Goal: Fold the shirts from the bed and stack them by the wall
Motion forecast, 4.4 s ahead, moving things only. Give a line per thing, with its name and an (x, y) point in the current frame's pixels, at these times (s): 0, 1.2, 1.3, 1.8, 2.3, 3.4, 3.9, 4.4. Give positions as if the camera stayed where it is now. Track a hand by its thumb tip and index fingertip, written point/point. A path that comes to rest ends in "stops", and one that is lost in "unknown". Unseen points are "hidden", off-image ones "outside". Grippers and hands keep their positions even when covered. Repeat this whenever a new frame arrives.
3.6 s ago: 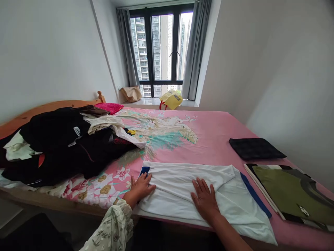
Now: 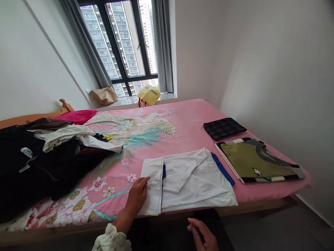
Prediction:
white polo shirt with blue collar: (187, 183) (181, 183) (182, 182) (181, 183) (182, 182) (204, 170) stops
left hand: (146, 183)/(150, 177) (142, 214)/(151, 197) (143, 212)/(152, 195) (154, 216)/(156, 197) (141, 197)/(140, 189) (214, 167)/(208, 157) (216, 168)/(209, 158) (218, 174)/(210, 159)
right hand: (193, 227)/(188, 221) (156, 167)/(161, 166) (157, 167)/(161, 162) (158, 167)/(161, 160) (150, 175)/(152, 167) unknown

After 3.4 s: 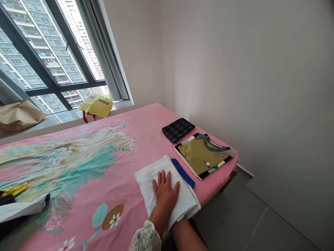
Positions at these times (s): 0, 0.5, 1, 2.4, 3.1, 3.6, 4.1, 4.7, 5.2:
white polo shirt with blue collar: (167, 190) (168, 189) (168, 190) (166, 190) (164, 195) (162, 200) (117, 183) (116, 220) (115, 220)
left hand: (176, 181)/(169, 171) (178, 182)/(171, 171) (181, 188)/(172, 172) (187, 221)/(175, 191) (171, 225)/(160, 204) (158, 221)/(157, 210) (85, 208)/(98, 195) outside outside

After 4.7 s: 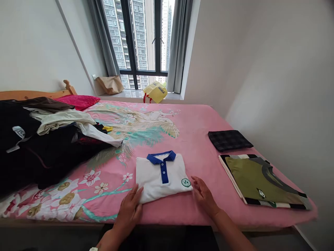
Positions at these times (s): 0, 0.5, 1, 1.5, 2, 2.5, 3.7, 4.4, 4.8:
white polo shirt with blue collar: (162, 177) (161, 177) (162, 179) (161, 188) (162, 186) (161, 186) (162, 187) stops
left hand: (139, 202)/(142, 188) (142, 194)/(139, 192) (141, 197)/(139, 193) (147, 206)/(154, 198) (155, 194)/(156, 182) (151, 178)/(147, 167) (148, 160)/(149, 159) (168, 170)/(169, 170) (169, 172)/(169, 171)
right hand: (194, 188)/(190, 179) (188, 188)/(190, 185) (186, 190)/(188, 194) (181, 207)/(176, 196) (168, 195)/(170, 181) (173, 181)/(177, 171) (183, 159)/(182, 160) (175, 163)/(171, 161) (174, 162)/(173, 160)

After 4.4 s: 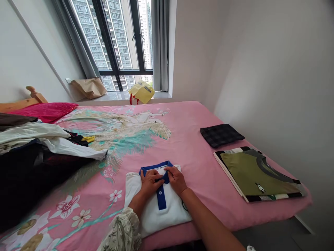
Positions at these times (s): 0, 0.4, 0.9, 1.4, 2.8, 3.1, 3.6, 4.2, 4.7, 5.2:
left hand: (163, 180)/(164, 179) (164, 182)/(164, 181) (165, 181)/(165, 181) (160, 178)/(164, 182) (163, 180)/(169, 174) (166, 181)/(169, 174) (167, 182)/(171, 175) (167, 181)/(170, 175) (166, 182)/(171, 176) (145, 178)/(143, 173)
right hand: (170, 171)/(165, 168) (169, 170)/(168, 167) (171, 168)/(171, 168) (169, 182)/(169, 185) (171, 179)/(171, 185) (170, 179)/(170, 182) (171, 179)/(172, 184) (171, 179)/(171, 184) (171, 177)/(172, 183) (175, 177)/(174, 174)

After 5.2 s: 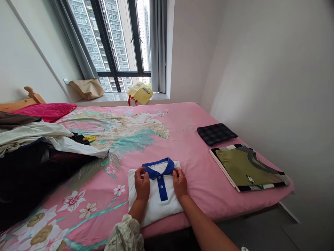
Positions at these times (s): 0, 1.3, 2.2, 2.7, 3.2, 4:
left hand: (147, 173)/(145, 169) (151, 170)/(150, 172) (155, 175)/(154, 169) (155, 174)/(156, 173) (154, 175)/(155, 168) (153, 173)/(154, 168)

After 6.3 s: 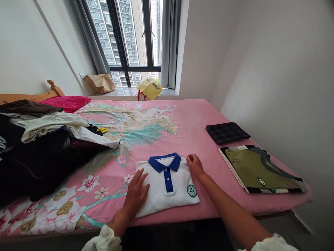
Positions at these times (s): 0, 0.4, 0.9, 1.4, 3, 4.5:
white polo shirt with blue collar: (165, 184) (165, 183) (165, 188) (166, 190) (165, 189) (294, 169)
left hand: (146, 183)/(146, 173) (138, 203)/(133, 196) (140, 209)/(134, 203) (141, 215)/(141, 211) (135, 184)/(134, 179) (269, 134)/(269, 133)
right hand: (186, 160)/(186, 160) (196, 197)/(199, 199) (200, 204)/(203, 211) (199, 197)/(197, 193) (196, 180)/(198, 174) outside/(318, 181)

